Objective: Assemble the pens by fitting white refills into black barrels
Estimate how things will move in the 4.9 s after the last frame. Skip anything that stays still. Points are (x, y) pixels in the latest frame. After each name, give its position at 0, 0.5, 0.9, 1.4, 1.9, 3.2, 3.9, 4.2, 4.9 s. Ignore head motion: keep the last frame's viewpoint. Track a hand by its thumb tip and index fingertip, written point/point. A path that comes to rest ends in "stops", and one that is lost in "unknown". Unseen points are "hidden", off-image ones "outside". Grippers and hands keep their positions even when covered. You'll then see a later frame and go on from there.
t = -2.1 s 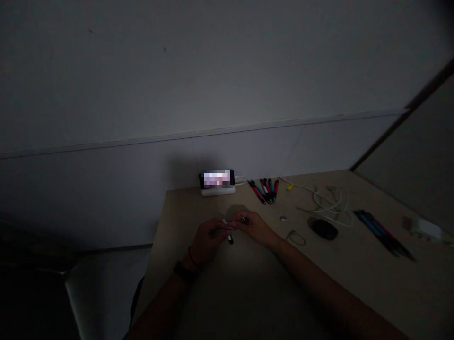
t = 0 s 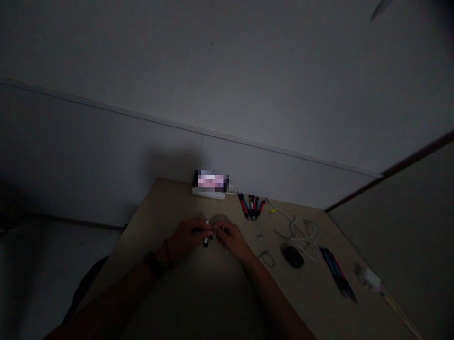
white pen refill: (222, 243) (222, 243) (223, 243) (222, 244) (227, 227) (236, 217) (225, 223) (224, 224) (220, 225)
right hand: (213, 225)/(212, 234) (212, 225)/(212, 234) (212, 225)/(212, 234) (212, 225)/(211, 234) (229, 216)/(219, 213) (237, 211)/(232, 213) (224, 217)/(220, 224) (222, 218)/(219, 229) (218, 221)/(216, 231)

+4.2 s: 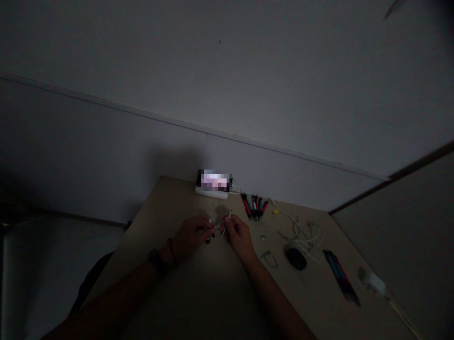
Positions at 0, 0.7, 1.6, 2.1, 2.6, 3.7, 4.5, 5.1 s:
black and white pen barrel: (209, 233) (209, 233) (204, 230) (196, 220) (201, 224) (206, 226) stops
white pen refill: (227, 224) (224, 225) (230, 222) (236, 221) (231, 220) (264, 223) (229, 223) (231, 220)
left hand: (214, 230)/(213, 234) (214, 231)/(214, 233) (208, 218)/(208, 223) (196, 209)/(196, 215) (203, 212)/(203, 216) (208, 216)/(205, 219) stops
right hand: (225, 218)/(222, 228) (221, 220)/(219, 230) (232, 215)/(225, 219) (238, 213)/(232, 215) (230, 216)/(223, 222) (263, 237)/(262, 234) (226, 227)/(223, 226) (228, 224)/(224, 223)

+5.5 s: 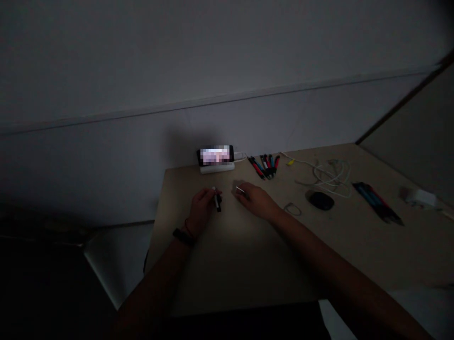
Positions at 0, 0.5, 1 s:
white pen refill: (240, 190) (238, 195) (232, 194)

